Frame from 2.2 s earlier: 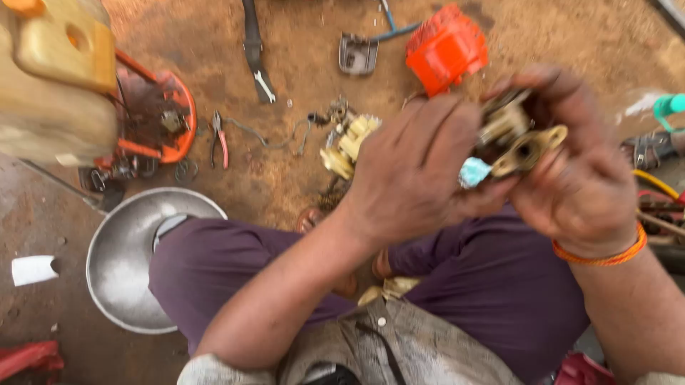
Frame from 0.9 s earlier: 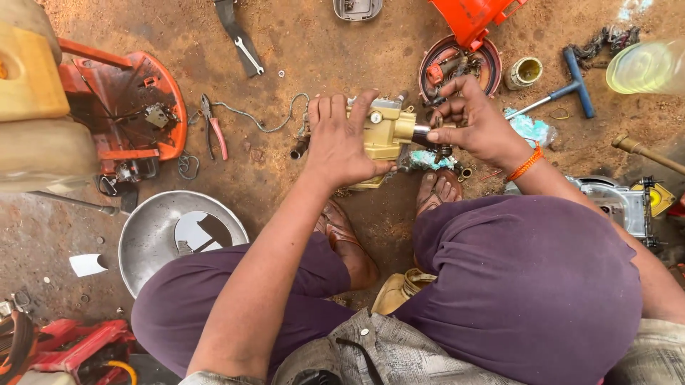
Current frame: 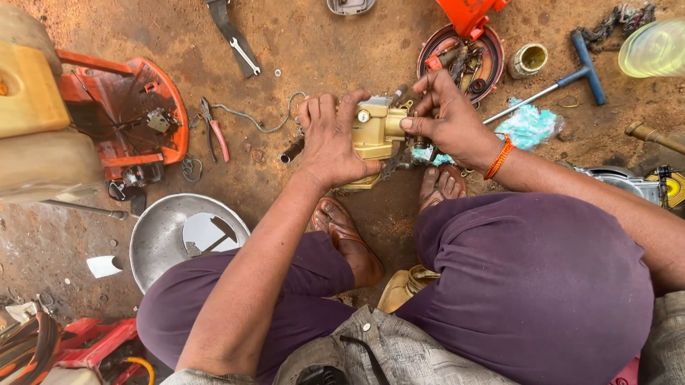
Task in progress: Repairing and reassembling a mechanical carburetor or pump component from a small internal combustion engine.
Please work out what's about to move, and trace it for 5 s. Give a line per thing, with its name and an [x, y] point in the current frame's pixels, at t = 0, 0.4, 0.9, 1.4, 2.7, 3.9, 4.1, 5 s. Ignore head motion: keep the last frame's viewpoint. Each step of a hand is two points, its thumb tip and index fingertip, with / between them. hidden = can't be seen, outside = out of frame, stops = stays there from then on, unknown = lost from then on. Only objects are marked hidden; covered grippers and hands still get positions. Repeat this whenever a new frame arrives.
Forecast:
brass flanged pump fitting: [420, 128] [418, 127] [420, 124] [422, 133] [419, 124] [402, 132] [408, 128] [402, 121]
gold pump body with sprocket: [367, 134] [368, 133] [367, 136] [368, 137] [351, 125] [338, 125] stops
left hand: [375, 167]/[364, 95] [376, 166]/[367, 94] [375, 168]/[367, 100] [374, 168]/[368, 104] [387, 152]/[398, 92] [390, 153]/[396, 107] [389, 153]/[396, 107] [381, 145]/[386, 100]
right hand: [403, 123]/[415, 91] [403, 122]/[416, 85] [414, 101]/[406, 88] [431, 56]/[403, 80] [412, 160]/[417, 96] [401, 153]/[404, 123] [401, 144]/[399, 133] [393, 138]/[390, 106]

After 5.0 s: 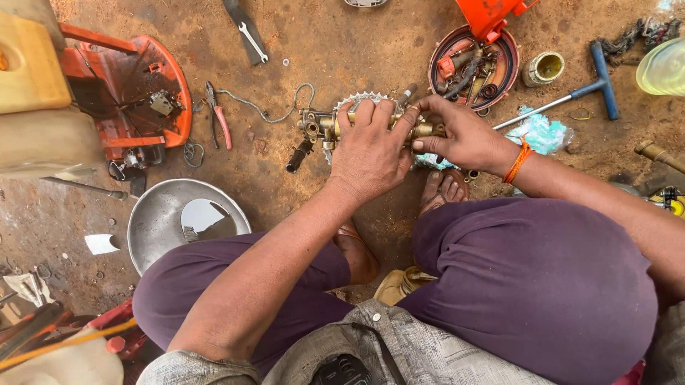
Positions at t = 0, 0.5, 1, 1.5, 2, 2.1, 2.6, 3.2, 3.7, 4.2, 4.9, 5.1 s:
brass flanged pump fitting: [425, 128] [426, 126] [421, 127] [419, 131] [516, 155] [518, 150] [451, 137] [455, 141] [499, 116] [500, 232] outside outside
gold pump body with sprocket: [355, 128] [353, 123] [352, 123] [353, 125] [359, 132] [361, 134] [361, 134] [379, 132] [381, 141] stops
left hand: [402, 152]/[413, 107] [399, 159]/[412, 111] [402, 159]/[405, 94] [399, 154]/[401, 100] [407, 162]/[397, 96] [428, 167]/[414, 101] [453, 225]/[450, 177] [400, 172]/[367, 100] [488, 175]/[466, 118] [511, 253]/[477, 196] outside outside
right hand: [415, 146]/[414, 111] [416, 140]/[403, 123] [411, 144]/[417, 116] [413, 146]/[423, 121] [517, 145]/[533, 126] [520, 138]/[533, 122] [443, 139]/[446, 115] [441, 139]/[445, 113] [497, 111]/[511, 83] [548, 279]/[523, 186] outside outside

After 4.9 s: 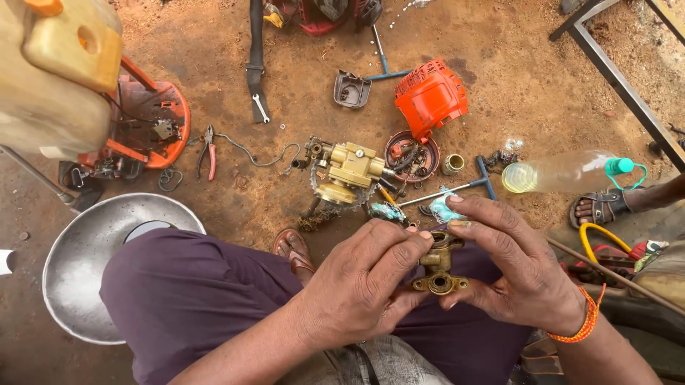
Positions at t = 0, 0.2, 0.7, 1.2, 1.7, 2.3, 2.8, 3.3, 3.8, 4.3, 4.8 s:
brass flanged pump fitting: [439, 263] [434, 284] [430, 296] [427, 288] [426, 291] [440, 259] [403, 254] [402, 249] [396, 251] [315, 215] [315, 201]
left hand: [426, 302]/[429, 240] [415, 320]/[423, 260] [408, 335]/[416, 269] [408, 330]/[414, 265] [405, 334]/[413, 274] [423, 300]/[416, 210] [414, 274]/[405, 231] [412, 269]/[406, 241] [417, 270]/[411, 224] [346, 227]/[336, 206] [336, 206]/[333, 193]
right hand: [442, 307]/[456, 225] [438, 326]/[451, 250] [433, 339]/[445, 267] [433, 329]/[439, 256] [428, 329]/[438, 257] [433, 295]/[482, 242] [443, 265]/[438, 240] [430, 264]/[427, 237] [423, 267]/[420, 242] [497, 149]/[499, 127] [394, 225]/[391, 223]

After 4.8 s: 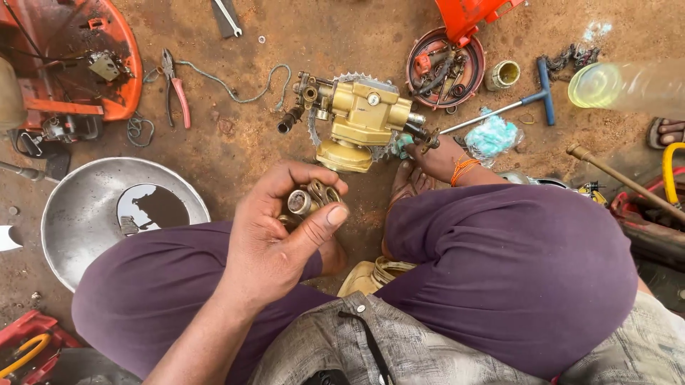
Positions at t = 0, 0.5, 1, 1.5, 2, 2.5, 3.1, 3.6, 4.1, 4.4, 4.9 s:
brass flanged pump fitting: [308, 204] [358, 218] [333, 259] [258, 229] hidden hidden [369, 320] [362, 338] [363, 333] [365, 336] [334, 334]
stained turquoise rag: [406, 145] [580, 89] [672, 68] [491, 159] [458, 132] [435, 154] stops
brass collar with rings: hidden hidden hidden hidden hidden hidden [408, 306] [394, 336] [429, 288] [441, 275] [421, 256]
black rubber seal rings: hidden hidden hidden hidden hidden hidden hidden hidden [398, 310] [411, 304] [411, 277]
left hand: [340, 210]/[333, 185] [400, 239]/[399, 153] [381, 291]/[378, 183] [275, 243]/[256, 195] unknown
right hand: [411, 155]/[408, 152] [562, 89]/[583, 59] outside/[673, 78] [473, 149]/[473, 138] [442, 131]/[452, 122] [441, 126]/[454, 97] [416, 356]/[427, 332] [386, 340]/[380, 318] [417, 325]/[405, 290] [428, 314]/[420, 285] [443, 288]/[416, 273]

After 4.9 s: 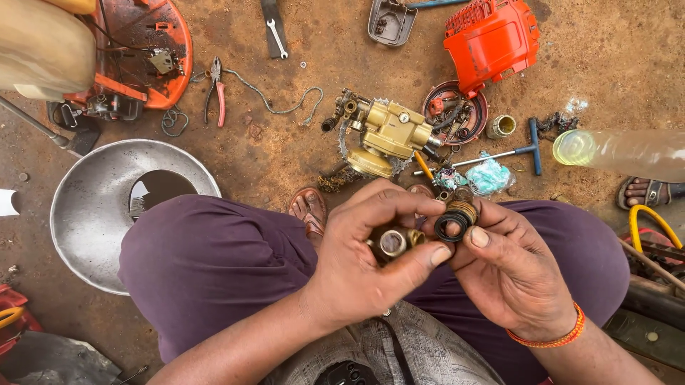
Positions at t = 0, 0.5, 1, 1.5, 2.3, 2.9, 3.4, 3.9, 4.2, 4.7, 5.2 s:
brass flanged pump fitting: [398, 243] [409, 257] [400, 277] [411, 269] [412, 264] [421, 266] [428, 272] [385, 197] [360, 187] [354, 164] [383, 213]
brass collar with rings: [461, 209] [451, 211] [465, 221] [462, 217] [460, 215] [477, 202] [470, 218] outside [425, 10] [426, 65] hidden
black rubber seal rings: [451, 227] [440, 225] [439, 240] [440, 233] [434, 232] hidden hidden [417, 14] [400, 26] [395, 27] [395, 27]
left hand: [440, 257]/[434, 212] [442, 247]/[431, 208] [433, 267]/[427, 223] [437, 254]/[438, 213] [438, 249]/[440, 204] [434, 249]/[443, 207] [435, 263]/[443, 216] [400, 177]/[392, 183] [376, 164]/[367, 177] [366, 124]/[376, 91] [389, 178]/[431, 143]
right hand: [479, 234]/[455, 225] [472, 231]/[440, 217] [478, 242]/[460, 234] [464, 243]/[455, 227] [462, 237]/[454, 226] [475, 226]/[473, 216] [448, 249]/[466, 239] [417, 12]/[424, 6] [404, 31]/[404, 26] [424, 85]/[428, 80] [434, 199]/[414, 169]

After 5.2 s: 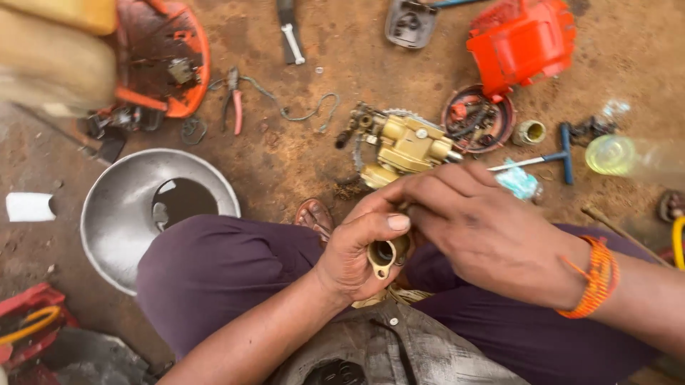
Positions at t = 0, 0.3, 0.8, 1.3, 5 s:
brass flanged pump fitting: [387, 253] [389, 260] [390, 218] [402, 222] [405, 254]
left hand: [393, 224]/[439, 180] [392, 226]/[433, 192] [389, 194]/[402, 191] [417, 191]/[421, 191] [388, 241]/[402, 233]
right hand: [441, 238]/[421, 206] [440, 242]/[424, 207] [505, 146]/[504, 139] [496, 142]/[494, 132] [484, 348]/[500, 311]

